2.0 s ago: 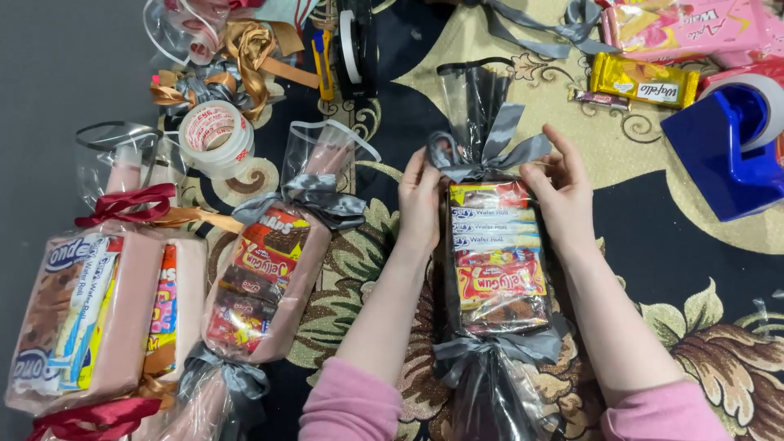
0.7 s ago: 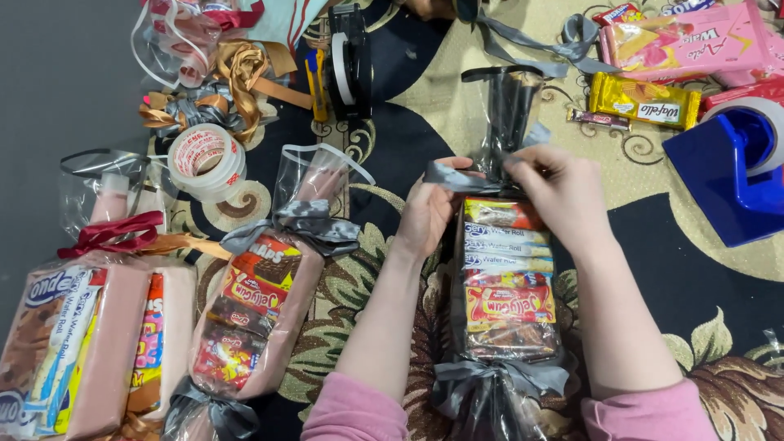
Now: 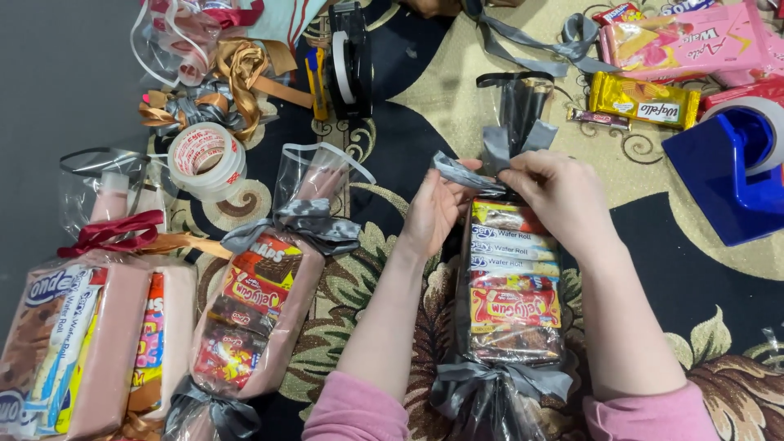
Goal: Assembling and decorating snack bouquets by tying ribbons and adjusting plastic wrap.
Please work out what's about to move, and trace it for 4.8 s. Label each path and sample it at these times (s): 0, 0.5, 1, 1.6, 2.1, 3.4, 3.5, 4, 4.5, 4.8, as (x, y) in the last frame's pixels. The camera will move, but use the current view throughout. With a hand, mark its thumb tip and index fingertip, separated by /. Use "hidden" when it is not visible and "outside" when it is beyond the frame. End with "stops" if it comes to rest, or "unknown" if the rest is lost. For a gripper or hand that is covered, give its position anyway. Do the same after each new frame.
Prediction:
grey satin ribbon: (495, 185) (516, 187) (509, 187) (491, 174) (489, 180) (519, 169) (520, 163) (504, 165) (493, 177) (502, 184)
left hand: (437, 164)/(479, 166) (428, 159)/(479, 166) (438, 172)/(452, 165) (382, 174)/(373, 150) (462, 193)/(471, 179) (485, 156)/(486, 153) (475, 158)/(475, 153) (436, 141)/(422, 127) (457, 182)/(461, 158) (458, 185)/(458, 197)
right hand: (504, 176)/(510, 179) outside/(756, 114) (566, 172)/(555, 149) (517, 182)/(513, 156) (486, 199)/(484, 172) (543, 185)/(553, 193) (555, 175)/(565, 185) (529, 185)/(526, 181) (529, 184)/(522, 174) (555, 192)/(551, 188)

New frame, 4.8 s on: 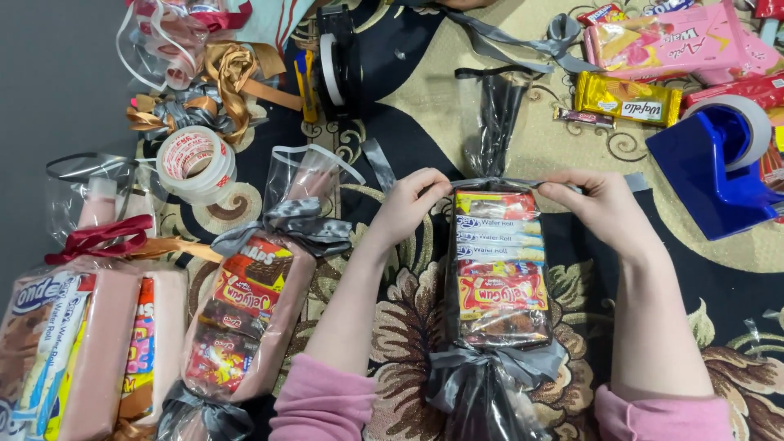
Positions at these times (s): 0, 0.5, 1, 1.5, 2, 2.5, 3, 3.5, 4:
grey satin ribbon: (490, 184) (501, 191) (532, 189) (536, 167) (535, 166) (529, 164) (526, 169) stops
left hand: (447, 185)/(447, 197) (442, 187)/(438, 204) (500, 186)/(503, 203) (522, 168)/(532, 157) (524, 170)/(529, 159) (525, 170)/(532, 161) (527, 171)/(530, 174) (519, 160)/(527, 157) (528, 180)/(530, 164)
right hand: (542, 191)/(539, 187) (567, 196)/(563, 199) (591, 174)/(589, 189) (562, 174)/(554, 170) (534, 176)/(536, 162) (540, 174)/(541, 154) (536, 173)/(534, 161) (546, 178)/(542, 172) (526, 186)/(534, 183)

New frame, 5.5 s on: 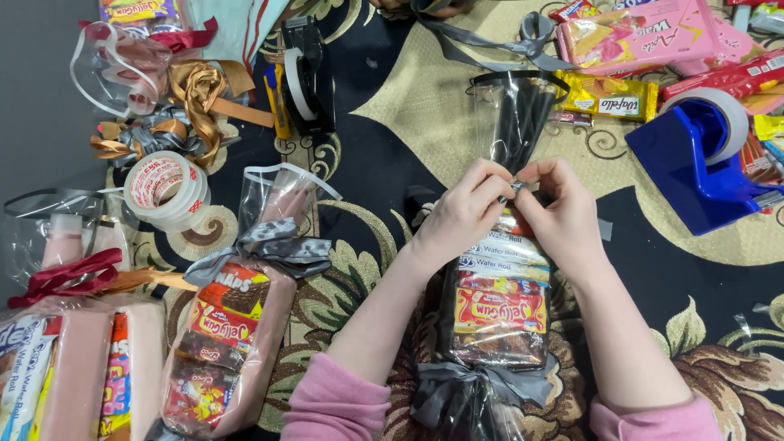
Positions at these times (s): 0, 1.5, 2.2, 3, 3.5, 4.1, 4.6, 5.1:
grey satin ribbon: (513, 187) (510, 189) (505, 194) stops
left hand: (497, 191)/(512, 197) (479, 190)/(480, 187) (466, 187)/(467, 194) (467, 188)/(467, 187) (448, 186)/(462, 190) (443, 184)/(460, 169) (476, 195)/(473, 193) (488, 219)/(484, 197)
right hand: (519, 193)/(521, 178) (554, 186)/(559, 182) (568, 194)/(573, 195) (553, 194)/(566, 214) (556, 201)/(565, 221) (588, 169)/(576, 169) (626, 162)/(628, 113) (614, 165)/(610, 152)

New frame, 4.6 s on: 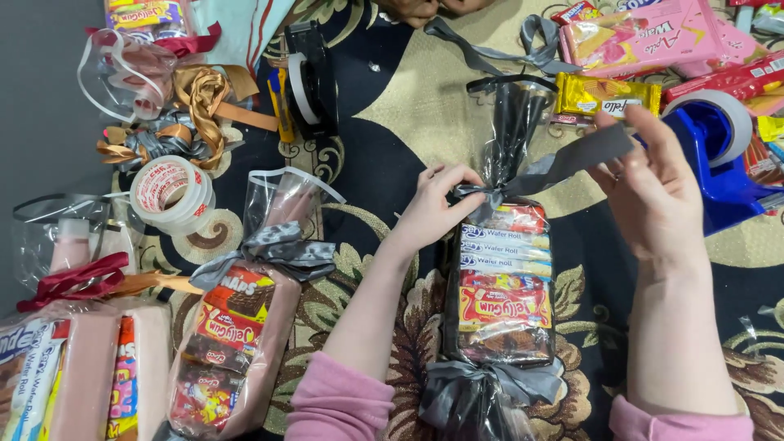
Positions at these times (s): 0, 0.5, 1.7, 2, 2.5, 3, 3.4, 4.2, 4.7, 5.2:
grey satin ribbon: (500, 195) (503, 193) (523, 188) (518, 190) (500, 191) (500, 185) (502, 191) (535, 168) (512, 156) (517, 165)
left hand: (480, 196)/(476, 194) (491, 219)/(488, 198) (488, 190)/(485, 177) (493, 187)/(498, 189) (348, 137)/(368, 140) (455, 178)/(462, 176) (453, 180)/(449, 193) (514, 172)/(527, 156) (526, 175)/(532, 160) (510, 154)/(516, 162)
right hand: (630, 162)/(632, 114) (618, 165)/(614, 152) (585, 168)/(576, 156) (553, 186)/(559, 193) (572, 194)/(569, 196) (552, 185)/(541, 183) (559, 195)/(555, 201) (555, 179)/(546, 158) (534, 175)/(516, 151) (538, 167)/(541, 160)

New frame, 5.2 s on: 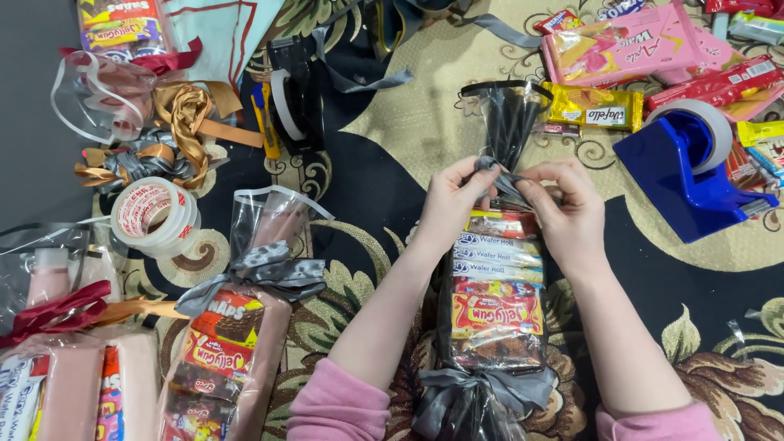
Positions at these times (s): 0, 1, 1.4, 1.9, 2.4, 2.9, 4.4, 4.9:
grey satin ribbon: (502, 179) (509, 192) (509, 194) (511, 198) (510, 198) (507, 197) (590, 407) (590, 407)
left hand: (496, 168)/(501, 175) (514, 194)/(521, 185) (503, 194)/(511, 183) (464, 199)/(473, 192) (449, 189)/(463, 192) (444, 190)/(450, 200) (495, 239)/(465, 168) (469, 250)/(443, 196)
right hand: (523, 180)/(526, 173) (522, 190)/(522, 185) (531, 189)/(531, 187) (573, 212)/(582, 205) (574, 207)/(570, 217) (579, 204)/(576, 217) (544, 213)/(543, 195) (580, 205)/(572, 201)

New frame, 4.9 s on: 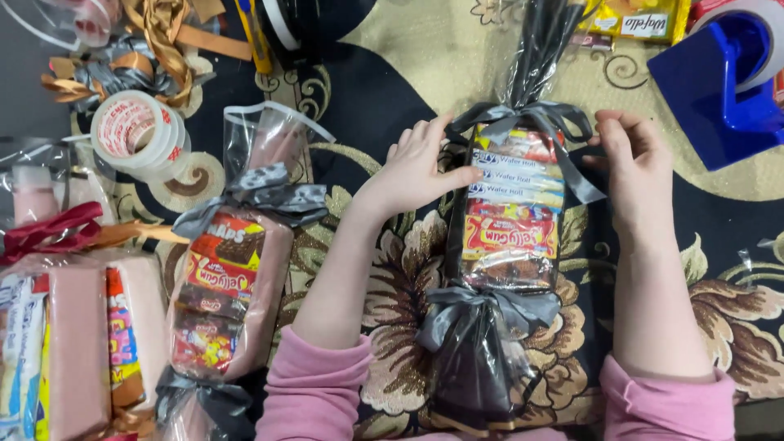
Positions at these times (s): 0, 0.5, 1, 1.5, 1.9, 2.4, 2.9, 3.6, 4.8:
black cellophane-wrapped snack bouquet: (511, 208) (510, 210) (513, 221) (497, 228) (493, 220) (494, 223) (549, 208) (560, 197) (530, 231)
left hand: (481, 171)/(453, 114) (467, 354)/(441, 324) (387, 344)/(386, 342) (310, 176)/(337, 148) (301, 176)/(285, 181) (285, 186)/(285, 191) (386, 232)/(364, 205) (396, 203)/(392, 204) (320, 194)/(332, 186)
right hand: (606, 122)/(597, 118) (579, 132)/(569, 116) (598, 138)/(578, 152) (603, 298)/(577, 312) (593, 232)/(622, 182) (462, 290)/(481, 173) (517, 268)/(551, 151) (525, 252)/(568, 140) (513, 294)/(521, 173)

